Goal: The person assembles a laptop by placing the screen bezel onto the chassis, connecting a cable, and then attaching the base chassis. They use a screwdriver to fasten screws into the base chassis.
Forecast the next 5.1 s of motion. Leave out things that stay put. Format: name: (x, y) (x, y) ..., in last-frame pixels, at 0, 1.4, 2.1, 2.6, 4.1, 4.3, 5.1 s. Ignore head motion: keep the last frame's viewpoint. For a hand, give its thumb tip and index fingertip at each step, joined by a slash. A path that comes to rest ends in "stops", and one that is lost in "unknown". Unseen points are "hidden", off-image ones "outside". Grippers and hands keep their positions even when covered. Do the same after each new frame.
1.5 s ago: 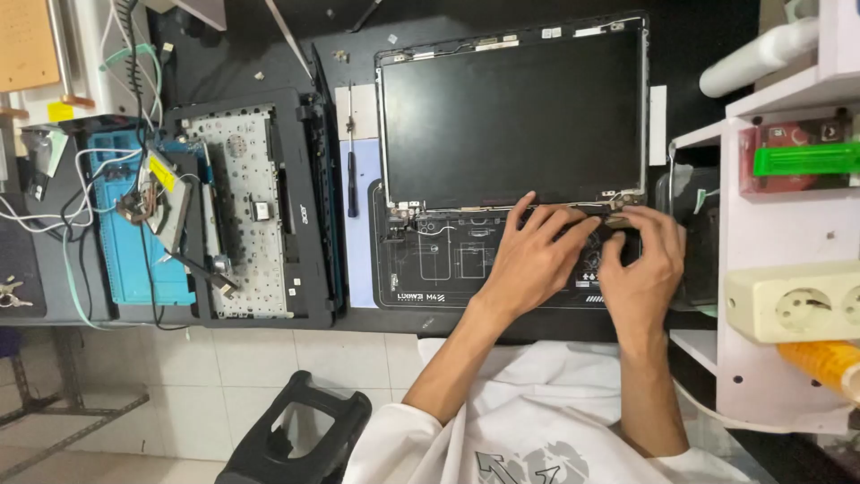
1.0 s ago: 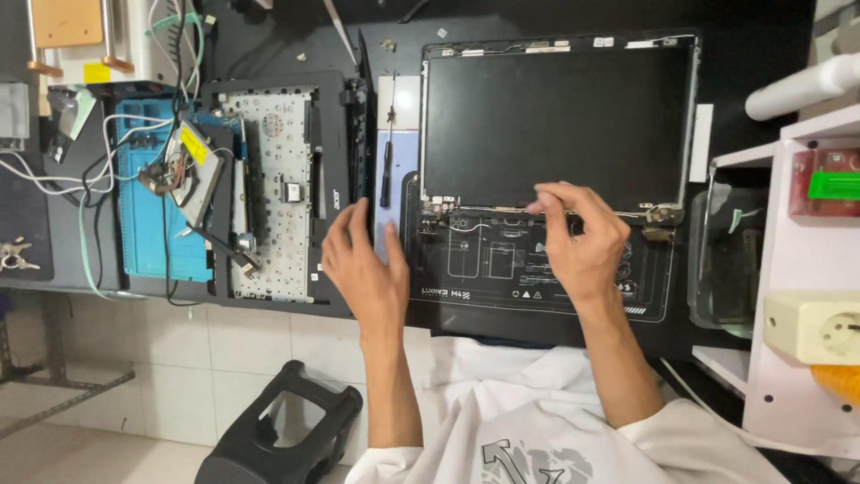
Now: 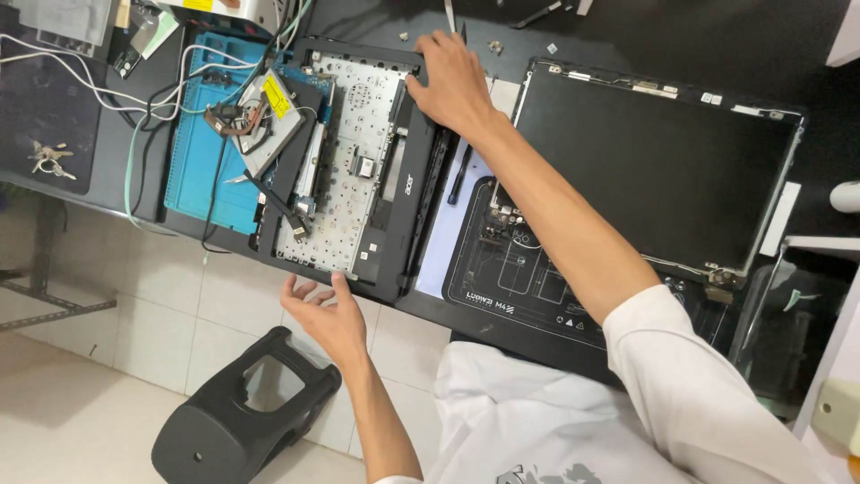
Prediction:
black Acer screen bezel: (347, 168) (382, 178) (373, 191) (417, 194) (648, 147) (657, 152) (676, 156)
stack of motherboard and optical drive: (275, 132) (294, 141) (277, 150) (262, 151) (295, 130) stops
left hand: (340, 275)/(294, 273) (360, 210)/(296, 182) (288, 220)/(257, 181) (271, 207)/(235, 185) (515, 150)/(508, 127) (525, 143)/(520, 114) (544, 155)/(538, 124)
right hand: (409, 77)/(419, 52) (442, 82)/(449, 52) (451, 77)/(444, 59) (500, 77)/(488, 58) (773, 226)/(796, 206) (773, 233)/(798, 214) (777, 248)/(818, 218)

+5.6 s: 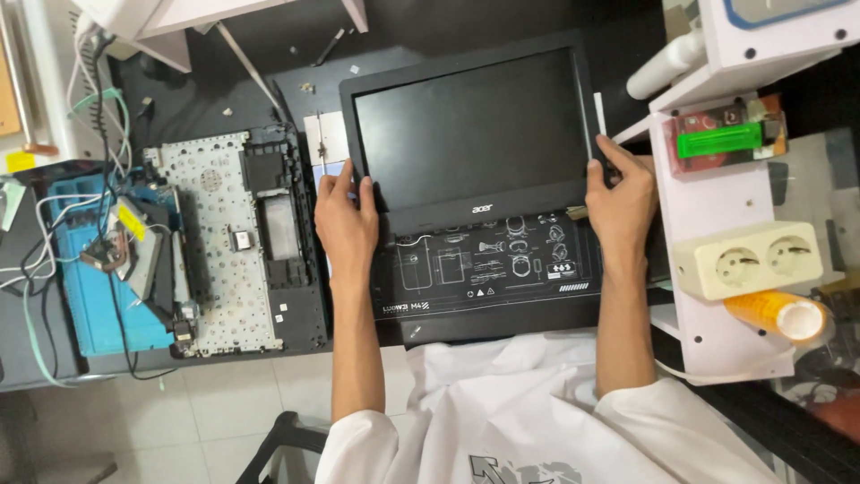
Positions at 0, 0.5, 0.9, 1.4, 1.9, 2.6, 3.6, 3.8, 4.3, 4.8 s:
left hand: (363, 177)/(347, 156) (364, 176)/(348, 157) (366, 179)/(348, 156) (366, 182)/(347, 159) (366, 184)/(348, 162) (368, 185)/(352, 166) (381, 205)/(377, 188) (395, 240)/(393, 218) (394, 247)/(392, 228) (402, 180)/(372, 145)
right hand: (594, 162)/(602, 133) (589, 161)/(597, 138) (587, 167)/(597, 148) (588, 170)/(598, 146) (593, 171)/(608, 146) (588, 178)/(599, 156) (497, 201)/(502, 177) (420, 254)/(415, 229) (417, 241)/(416, 226) (419, 236)/(412, 221)

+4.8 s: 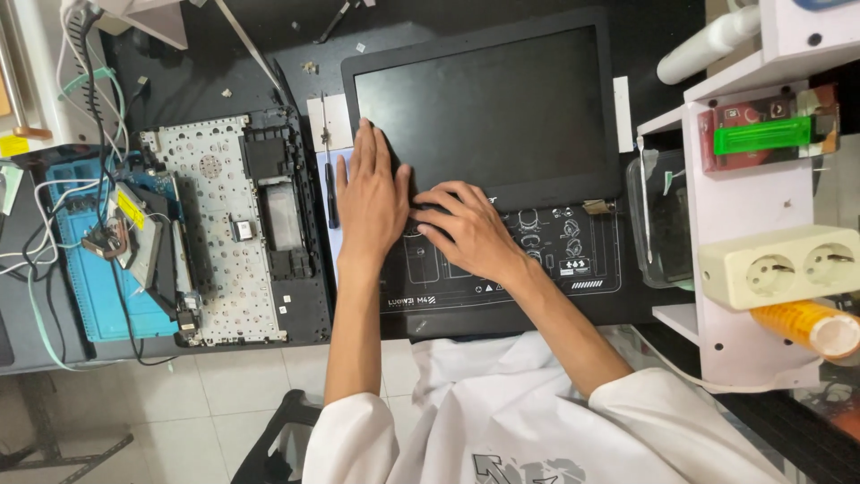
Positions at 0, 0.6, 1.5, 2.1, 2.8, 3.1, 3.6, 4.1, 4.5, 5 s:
black Acer screen bezel: (481, 118) (486, 120) (486, 126) (483, 125) (479, 125) (483, 120) (470, 124) (462, 130) (455, 130) (455, 135)
laptop lid with LCD panel: (481, 114) (481, 114) (481, 114) (481, 114) (481, 114) (481, 114) (469, 123) (463, 128) (456, 128) (456, 132)
left hand: (407, 170)/(375, 132) (399, 112)/(361, 75) (413, 87)/(380, 48) (449, 92)/(441, 41) (477, 94)/(486, 41) (477, 92)/(477, 37) (461, 102)/(457, 50) (445, 86)/(444, 43) (490, 28)/(479, 43) (490, 28)/(481, 44)
right hand: (424, 231)/(417, 214) (425, 232)/(413, 215) (429, 230)/(418, 215) (428, 231)/(419, 216) (434, 222)/(429, 210) (468, 161)/(470, 148) (562, 26)/outside (579, 26)/(583, 28) (581, 27)/(582, 30) (579, 23)/(574, 36)

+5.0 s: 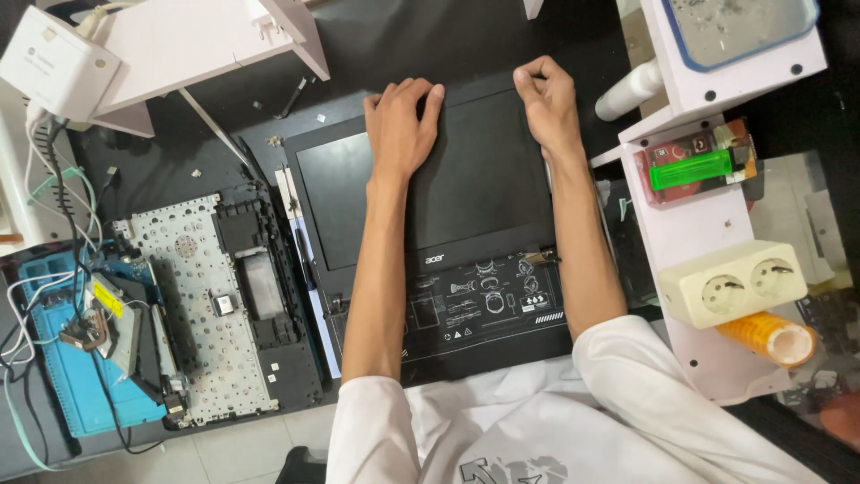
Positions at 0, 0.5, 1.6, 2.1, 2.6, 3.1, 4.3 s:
black Acer screen bezel: (419, 180) (414, 180) (409, 181) (401, 181) (402, 180) (405, 176) (413, 192)
laptop lid with LCD panel: (419, 179) (414, 178) (410, 180) (402, 180) (403, 180) (407, 176) (416, 192)
left hand: (437, 85)/(431, 97) (455, 79)/(449, 92) (494, 69)/(484, 85) (516, 72)/(501, 79) (519, 76)/(506, 81) (513, 69)/(501, 73) (511, 257)/(508, 250)
right hand: (518, 70)/(516, 81) (513, 74)/(507, 76) (503, 72)/(499, 84) (511, 107)/(511, 116) (518, 135)/(512, 138) (531, 194)/(520, 194) (528, 226)/(527, 214)

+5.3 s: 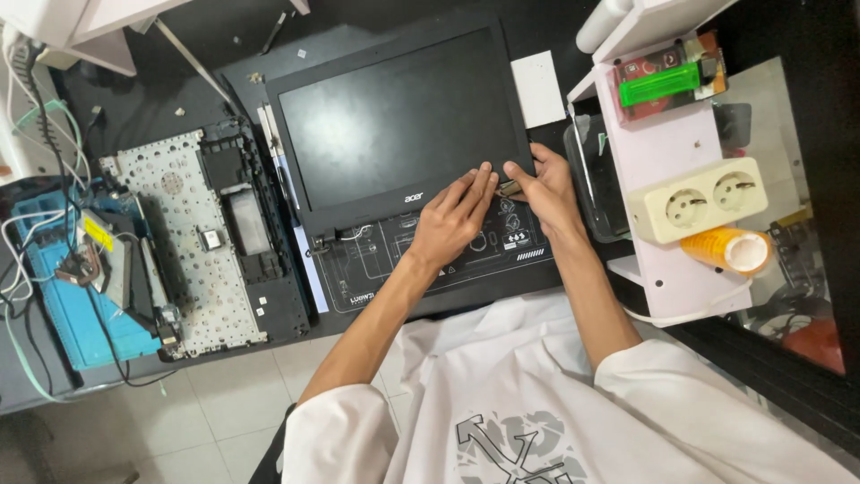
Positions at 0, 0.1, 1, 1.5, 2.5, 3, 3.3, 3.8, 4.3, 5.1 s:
left hand: (478, 201)/(491, 170) (464, 201)/(480, 171) (430, 209)/(443, 181) (430, 209)/(432, 219) (398, 193)/(414, 194) (381, 203)/(394, 204) (305, 237)/(322, 251) (324, 229)/(337, 229) (313, 246)/(300, 217) (303, 224)/(287, 214)
right hand: (507, 164)/(508, 152) (509, 163)/(509, 152) (514, 172)/(506, 166) (491, 179)/(481, 181) (486, 180)/(472, 178) (457, 180)/(446, 180) (456, 174)/(447, 181) (458, 177)/(447, 185) (426, 177)/(410, 187) (378, 236)/(394, 231)

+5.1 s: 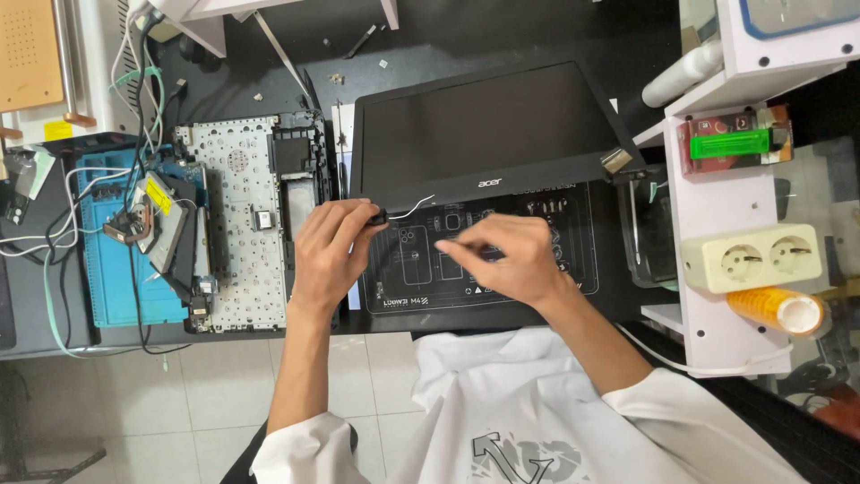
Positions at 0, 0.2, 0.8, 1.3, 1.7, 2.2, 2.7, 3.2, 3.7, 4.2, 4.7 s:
left hand: (379, 221)/(371, 209) (379, 222)/(373, 205) (378, 215)/(359, 197) (378, 214)/(363, 197) (367, 208)/(372, 191) (368, 214)/(346, 185) (372, 210)/(332, 185) (374, 205)/(325, 193) (372, 199)/(319, 189) (366, 196)/(313, 192) (343, 198)/(323, 187)
right hand: (446, 245)/(461, 243) (402, 226)/(384, 191) (394, 206)/(381, 199) (392, 207)/(381, 192) (393, 206)/(384, 201) (392, 205)/(381, 198) (388, 202)/(377, 192) (388, 200)/(376, 196) (384, 200)/(383, 191) (386, 196)/(378, 191) (404, 189)/(391, 182)

